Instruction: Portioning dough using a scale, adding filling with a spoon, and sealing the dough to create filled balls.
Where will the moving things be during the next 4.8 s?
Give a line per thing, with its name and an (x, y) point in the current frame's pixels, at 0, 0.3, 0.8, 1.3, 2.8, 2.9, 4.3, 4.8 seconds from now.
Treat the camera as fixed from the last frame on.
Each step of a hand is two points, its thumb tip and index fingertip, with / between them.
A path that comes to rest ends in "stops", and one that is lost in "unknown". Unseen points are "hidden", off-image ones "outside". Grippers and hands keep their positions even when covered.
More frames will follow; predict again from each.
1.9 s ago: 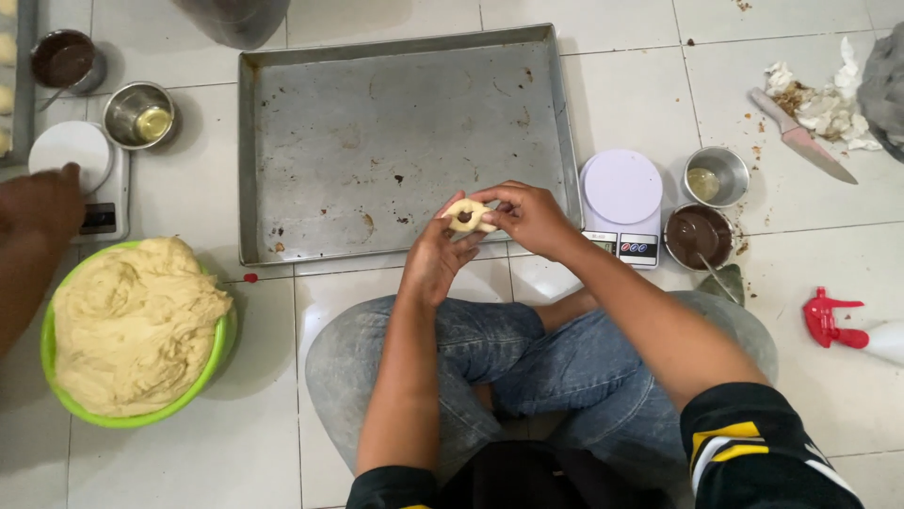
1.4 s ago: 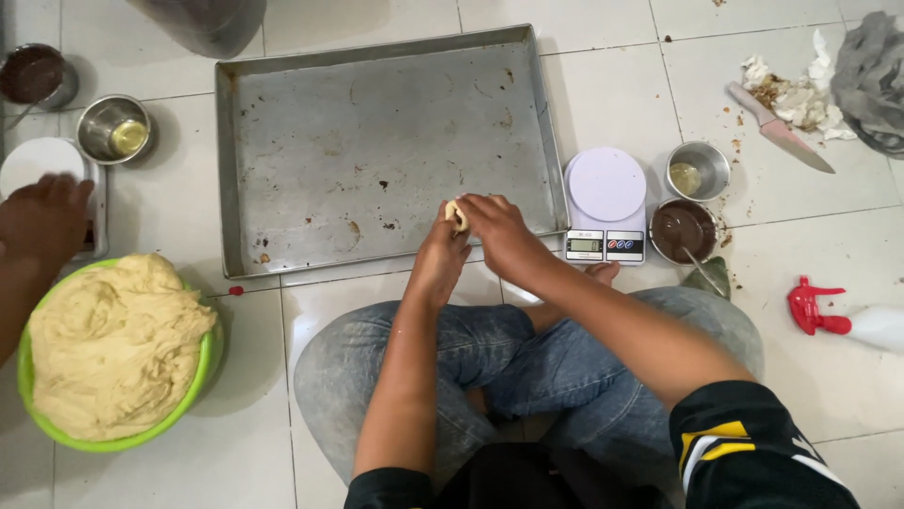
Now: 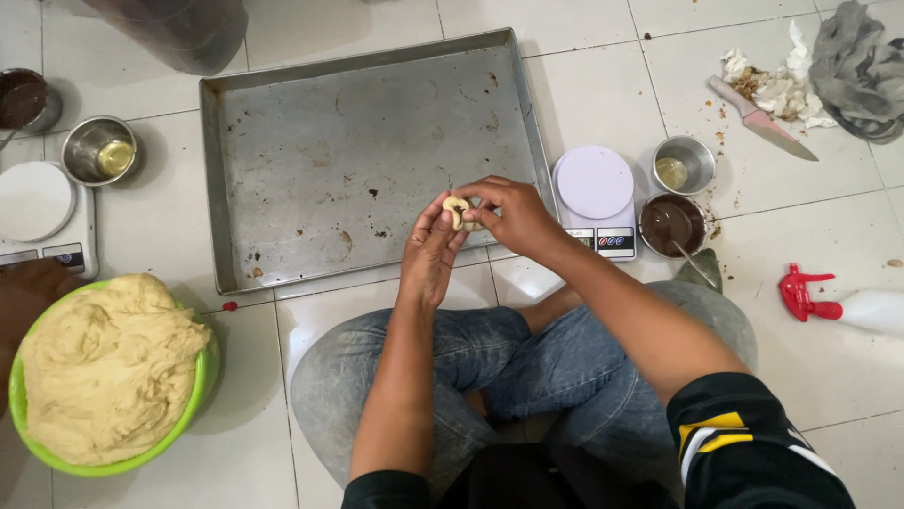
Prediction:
small chocolate-filled dough ball: (459, 212) (471, 218) (451, 211) (461, 223) (447, 216) (448, 217) (462, 210) (479, 218)
left hand: (447, 213)/(445, 195) (456, 216)/(458, 202) (445, 212)/(448, 199) (463, 223)/(456, 199) (445, 219)/(441, 193) (443, 219)/(440, 194) (450, 213)/(453, 196) (470, 213)/(470, 202)
right hand: (465, 214)/(458, 189) (474, 207)/(471, 210) (469, 211)/(450, 209) (470, 218)/(461, 216) (492, 202)/(459, 191) (499, 195)/(469, 179) (487, 214)/(472, 193) (484, 210)/(482, 195)

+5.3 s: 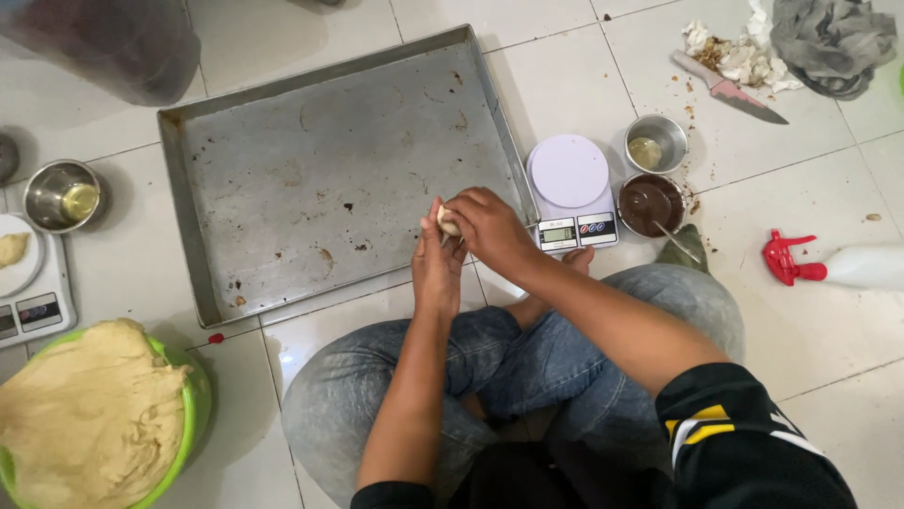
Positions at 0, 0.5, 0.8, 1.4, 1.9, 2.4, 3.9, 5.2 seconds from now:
left hand: (425, 220)/(435, 199) (425, 222)/(419, 201) (445, 221)/(436, 199) (435, 222)/(433, 201) (452, 222)/(448, 212) (428, 217)/(439, 212) (451, 224)/(445, 203) (442, 221)/(439, 204)
right hand: (452, 216)/(443, 209) (447, 222)/(460, 188) (465, 211)/(452, 214) (462, 211)/(432, 194) (473, 210)/(458, 210) (469, 211)/(458, 212) (478, 206)/(459, 208) (464, 211)/(452, 207)

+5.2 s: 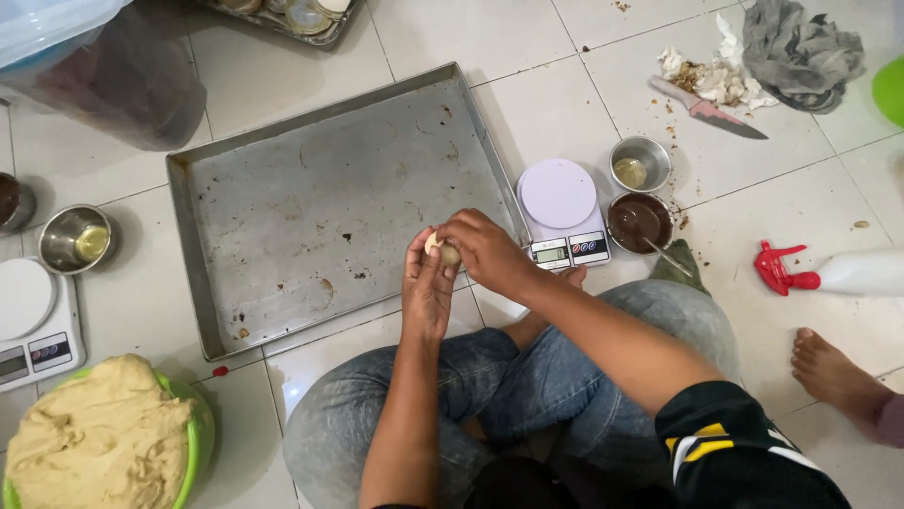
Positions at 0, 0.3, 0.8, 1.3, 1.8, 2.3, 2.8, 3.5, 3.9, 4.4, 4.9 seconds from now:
small chocolate-filled dough ball: (442, 250) (440, 251) (448, 255) (452, 250) (448, 241) (437, 244) (453, 248) (450, 255) (444, 250) (423, 257) (447, 243)
left hand: (432, 249)/(428, 233) (438, 245)/(429, 236) (418, 245)/(432, 248) (419, 247)/(413, 229) (427, 246)/(438, 227) (435, 246)/(433, 234) (440, 248)/(438, 234) (444, 249)/(442, 236) (444, 249)/(437, 239) (425, 250)/(421, 250) (431, 255)/(425, 240)
right hand: (451, 238)/(440, 235) (452, 243)/(450, 237) (449, 250)/(443, 253) (460, 238)/(450, 244) (468, 236)/(452, 225) (453, 248)/(439, 242) (463, 232)/(450, 236) (460, 244)/(452, 248) (455, 248)/(448, 238) (446, 262)/(421, 248) (457, 233)/(437, 215)

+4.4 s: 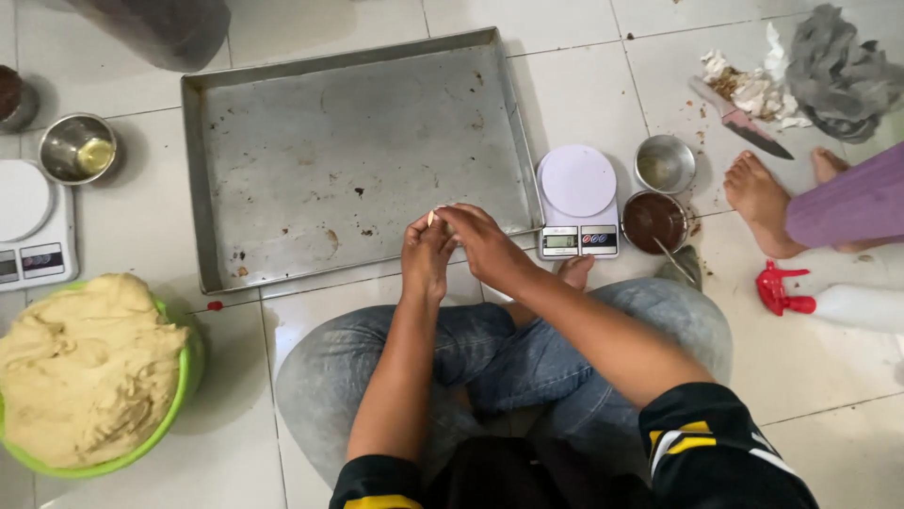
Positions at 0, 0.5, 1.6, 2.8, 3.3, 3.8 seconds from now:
small chocolate-filled dough ball: (435, 221) (463, 210) (466, 219) (468, 225) stops
left hand: (438, 214)/(433, 214) (444, 220)/(439, 204) (458, 224)/(451, 196) (454, 226)/(465, 206) (443, 224)/(466, 208) (450, 228)/(461, 203)
right hand: (459, 229)/(436, 211) (475, 202)/(458, 179) (477, 214)/(464, 195) (497, 210)/(474, 198) (485, 220)/(466, 220) (488, 221)/(458, 220)

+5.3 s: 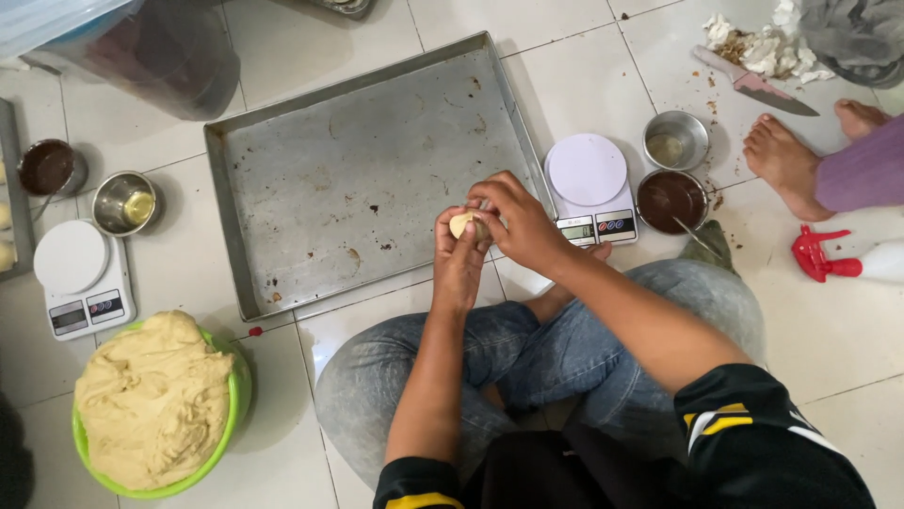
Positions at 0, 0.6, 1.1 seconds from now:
left hand: (469, 222)/(461, 208) (451, 217)/(459, 219) (449, 219)/(468, 191)
right hand: (479, 212)/(467, 198) (482, 230)/(473, 220) (482, 221)/(471, 208)

